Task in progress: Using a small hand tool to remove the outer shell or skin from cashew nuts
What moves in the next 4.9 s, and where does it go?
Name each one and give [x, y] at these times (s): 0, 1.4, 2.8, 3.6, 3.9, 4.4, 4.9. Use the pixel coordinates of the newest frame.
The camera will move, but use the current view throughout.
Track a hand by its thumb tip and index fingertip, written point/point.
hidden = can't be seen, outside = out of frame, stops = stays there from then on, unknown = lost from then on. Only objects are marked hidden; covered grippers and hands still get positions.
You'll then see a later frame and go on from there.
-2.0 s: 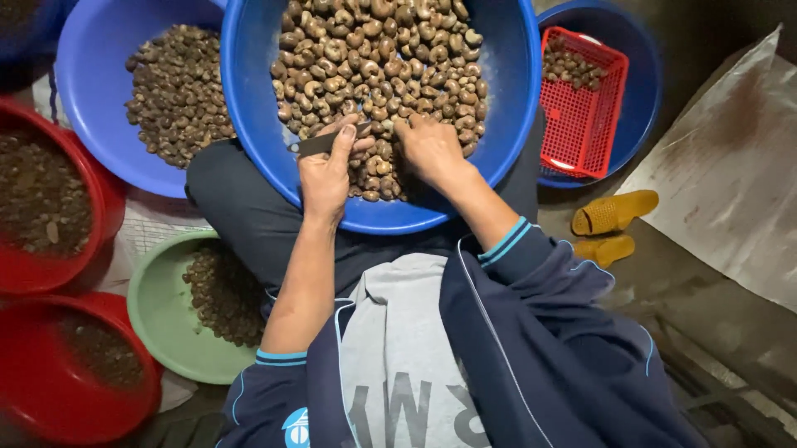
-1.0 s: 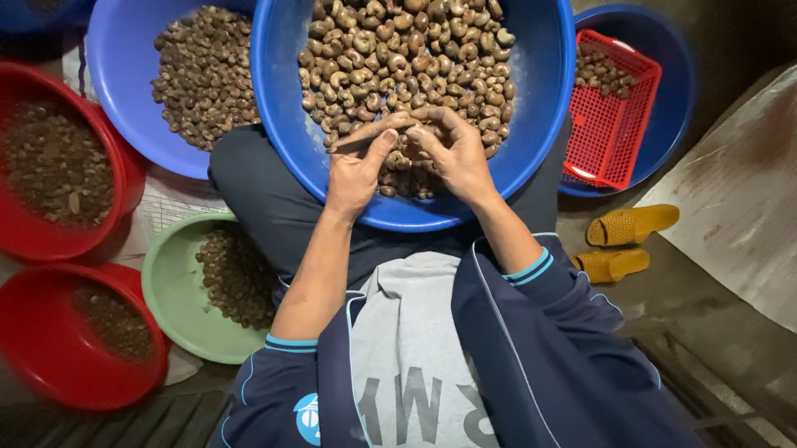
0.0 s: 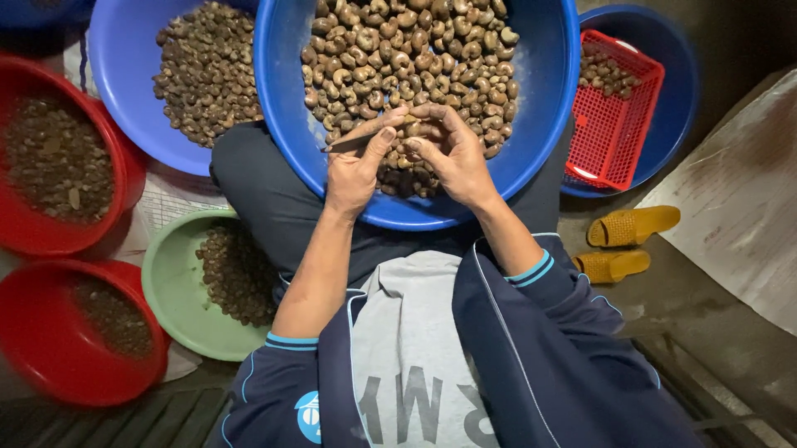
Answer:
small dark peeling knife: [361, 142] [362, 141] [364, 148] [354, 132] [348, 144] [343, 139] [346, 156]
left hand: [396, 130]/[405, 119] [393, 133]/[403, 122] [401, 137]/[406, 126] [382, 127]/[390, 117] [373, 137]/[379, 123] [368, 135]/[375, 128] [368, 148]/[376, 143]
right hand: [414, 143]/[417, 112] [416, 136]/[423, 114] [413, 141]/[416, 108] [666, 171]/[677, 145] unknown

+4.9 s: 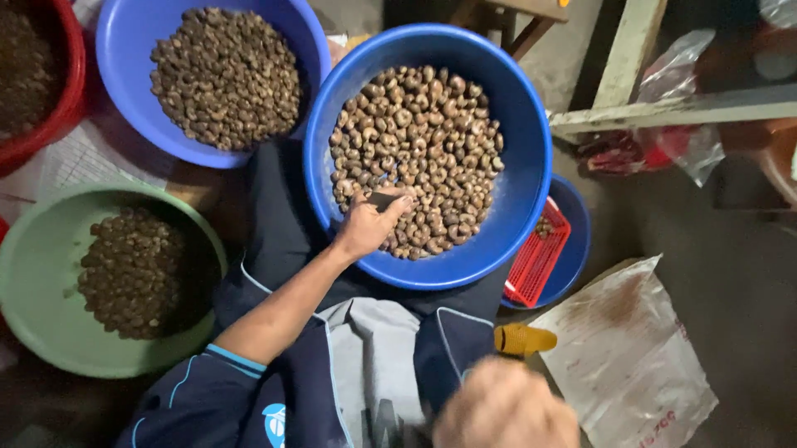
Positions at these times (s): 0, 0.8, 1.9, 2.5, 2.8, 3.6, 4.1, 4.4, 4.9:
small dark peeling knife: [386, 199] [391, 193] [406, 205] [408, 205] [404, 198] [399, 202] [392, 192] [395, 193] [387, 191]
brown cashew nut: hidden [424, 193] [438, 207] [441, 208] [436, 202] [434, 205] [441, 201] hidden hidden
left hand: [410, 200]/[414, 198] [413, 194]/[421, 186] [432, 213]/[438, 209] [432, 212]/[438, 208] [429, 207]/[435, 204] [426, 210]/[430, 204] [415, 196]/[421, 189] [417, 197]/[421, 191] [409, 187]/[415, 177]
right hand: [541, 444]/outside [415, 219]/[421, 209] [426, 216]/[436, 193] [432, 217]/[440, 194] [429, 214]/[440, 194] [426, 216]/[436, 199] [437, 215]/[448, 203] [555, 224]/[559, 224] [425, 214]/[435, 200]

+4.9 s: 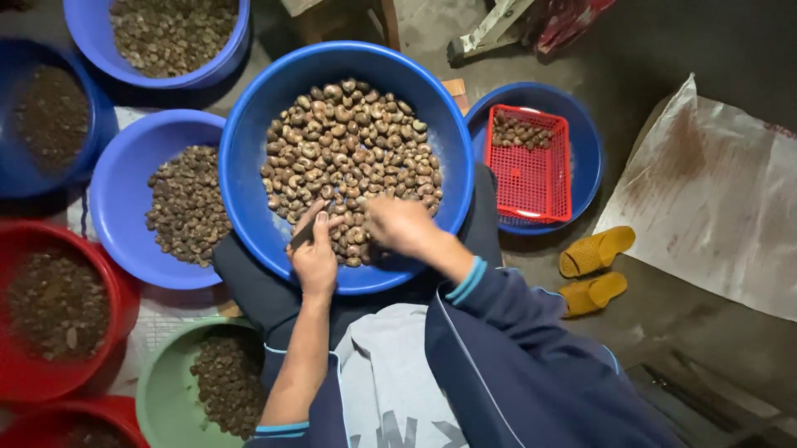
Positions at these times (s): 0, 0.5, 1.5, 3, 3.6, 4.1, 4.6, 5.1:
small dark peeling knife: [306, 231] [308, 230] [321, 232] [318, 230] [318, 230] [317, 229] [312, 226] [290, 231]
left hand: [322, 217]/[323, 204] [324, 215]/[327, 206] [348, 218]/[351, 208] [346, 219]/[350, 211] [344, 221]/[349, 212] [342, 220]/[347, 212] [333, 216]/[336, 206] [308, 210]/[309, 200]
right hand: [366, 223]/[367, 206] [362, 253]/[355, 236] [364, 217]/[365, 195] [365, 216]/[361, 200] [360, 223]/[359, 203] [362, 222]/[362, 203] [504, 152]/[525, 137] [334, 242]/[331, 231]

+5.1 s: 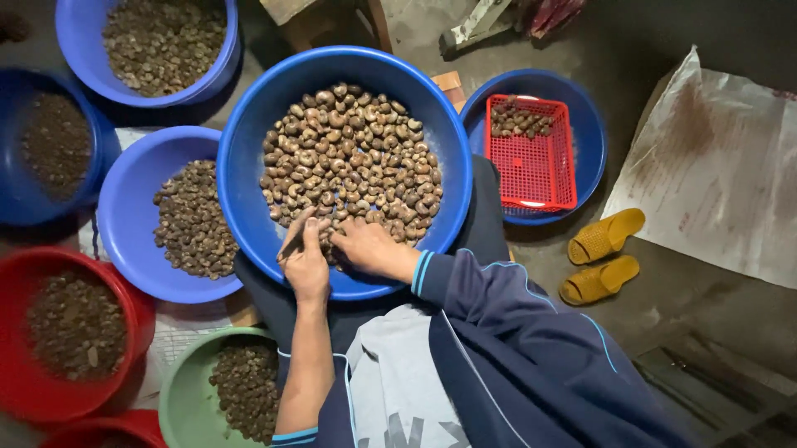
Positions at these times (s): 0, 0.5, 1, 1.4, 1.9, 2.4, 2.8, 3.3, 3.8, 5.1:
small dark peeling knife: [295, 240] [303, 238] [314, 234] [328, 241] [326, 240] [326, 239] [323, 234] [319, 238] [313, 235] [323, 240]
brown cashew nut: hidden hidden [351, 208] [363, 214] [364, 218] [365, 218] [365, 212] [518, 145] hidden hidden
left hand: [310, 218]/[311, 208] [322, 221]/[325, 212] [336, 224]/[337, 214] [352, 227]/[355, 217] [352, 227]/[357, 218] [353, 228]/[356, 219] [344, 225]/[347, 217] [335, 227]/[337, 217] [330, 222]/[333, 211] [348, 227]/[354, 219]
right hand: [342, 246]/[338, 236] [359, 245]/[353, 239] [360, 214]/[357, 207] [370, 218]/[366, 207] [368, 225]/[369, 206] [365, 229]/[368, 207] [366, 221]/[374, 201] [515, 150]/[535, 131] [380, 214]/[378, 215] [370, 227]/[367, 203]

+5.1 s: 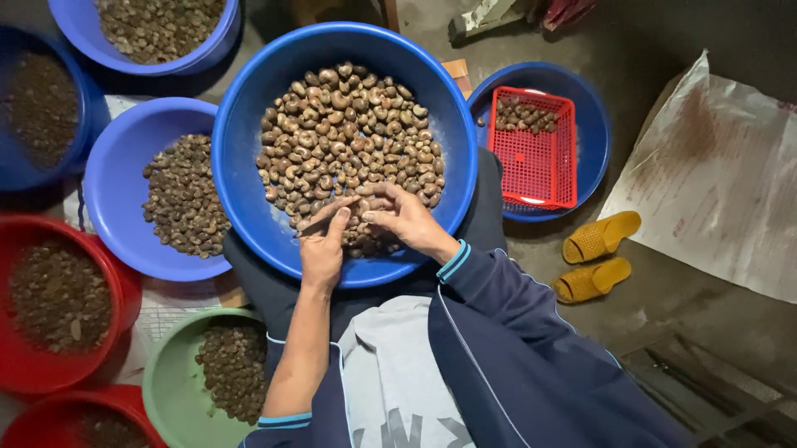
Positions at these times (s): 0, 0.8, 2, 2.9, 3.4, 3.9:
small dark peeling knife: [323, 224] [322, 226] [306, 223] [302, 221] [302, 222] [332, 225]
left hand: [350, 213]/[356, 204] [350, 212]/[354, 203] [328, 210]/[331, 201] [321, 206]/[322, 196] [324, 207]/[326, 195] [357, 212]/[362, 201]
right hand: [371, 214]/[368, 189] [366, 217]/[367, 194] [439, 154]/[443, 137] [374, 228]/[366, 222] [363, 217]/[363, 207] [372, 206]/[372, 186]

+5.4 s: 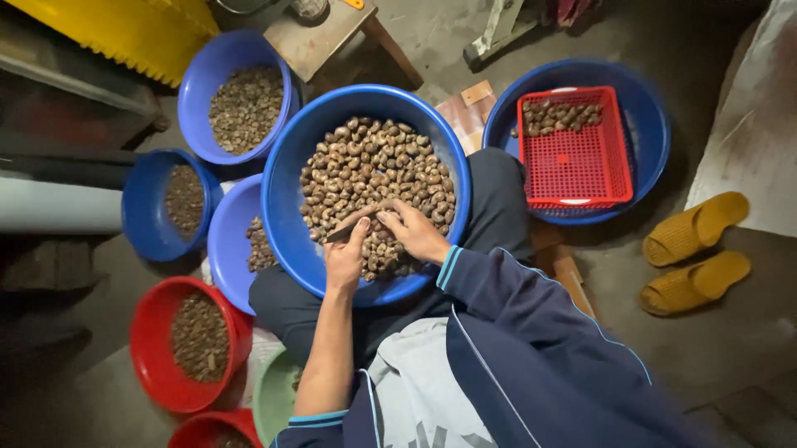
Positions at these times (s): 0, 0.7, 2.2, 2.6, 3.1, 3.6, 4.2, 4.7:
small dark peeling knife: [347, 230] [322, 247] [320, 242] [322, 243] [322, 242] [318, 246] [303, 248] [311, 245]
brown cashew nut: [380, 210] [357, 221] [356, 217] [354, 216] [360, 214] hidden hidden hidden
left hand: [369, 221]/[369, 212] [339, 232]/[343, 223] [338, 228]/[342, 219] [338, 230]/[341, 220] [335, 230]/[337, 222] [330, 231]/[333, 224] [312, 234]/[315, 225] [321, 230]/[325, 225]
right hand: [383, 216]/[380, 209] [361, 227]/[362, 212] [360, 223]/[360, 215] [363, 223]/[360, 208] [363, 223]/[366, 201] [476, 148]/[495, 128] [382, 266]/[376, 254] [379, 287]/[371, 274]

